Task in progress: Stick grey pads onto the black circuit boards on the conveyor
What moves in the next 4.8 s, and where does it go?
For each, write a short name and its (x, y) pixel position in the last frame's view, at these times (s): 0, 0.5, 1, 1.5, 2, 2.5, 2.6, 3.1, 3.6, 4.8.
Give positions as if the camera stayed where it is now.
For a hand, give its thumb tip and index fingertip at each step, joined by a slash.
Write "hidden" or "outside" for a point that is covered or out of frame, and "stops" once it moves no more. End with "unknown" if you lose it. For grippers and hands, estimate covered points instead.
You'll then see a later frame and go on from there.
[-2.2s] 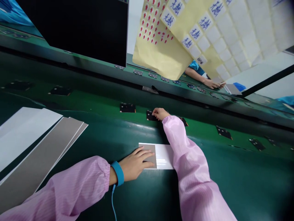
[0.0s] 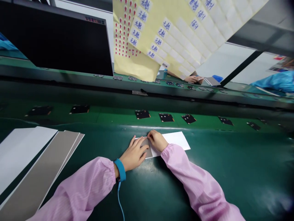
right hand: (150, 137)/(148, 139) (148, 112)/(147, 113) (152, 113)/(150, 113) (157, 119)/(154, 116) (147, 149)/(145, 138) (148, 147)/(148, 139) (148, 147)/(147, 138) (154, 142)/(150, 139) (150, 139)/(148, 139) (131, 112)/(131, 112)

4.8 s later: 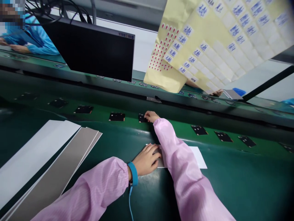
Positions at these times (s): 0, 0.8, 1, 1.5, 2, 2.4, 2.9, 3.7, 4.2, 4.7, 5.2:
right hand: (145, 117)/(145, 117) (154, 121)/(150, 119) (157, 123)/(153, 119) (165, 152)/(162, 149) (163, 149)/(162, 150) (154, 127)/(154, 129) (145, 121)/(145, 121) (154, 127)/(151, 123) (169, 156)/(166, 155) (165, 152)/(162, 151) (164, 148)/(164, 150)

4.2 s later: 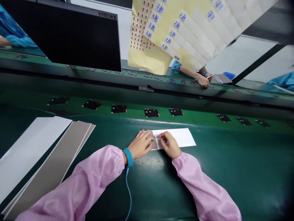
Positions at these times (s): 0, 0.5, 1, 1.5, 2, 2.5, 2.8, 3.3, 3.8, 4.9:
right hand: (161, 139)/(158, 138) (158, 137)/(155, 136) (156, 133)/(157, 135) (134, 108)/(134, 109) (137, 110)/(137, 110) (143, 109)/(141, 108) (148, 115)/(143, 112) (158, 140)/(155, 138) (156, 137)/(155, 138) (154, 135)/(153, 136)

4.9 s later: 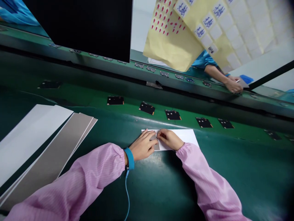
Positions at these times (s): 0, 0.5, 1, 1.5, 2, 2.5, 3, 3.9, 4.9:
right hand: (159, 137)/(158, 138) (154, 109)/(155, 110) (155, 109)/(158, 109) (164, 115)/(160, 111) (159, 138)/(157, 138) (157, 121)/(156, 123) (147, 106)/(146, 107) (165, 121)/(159, 119) (159, 139)/(158, 142)

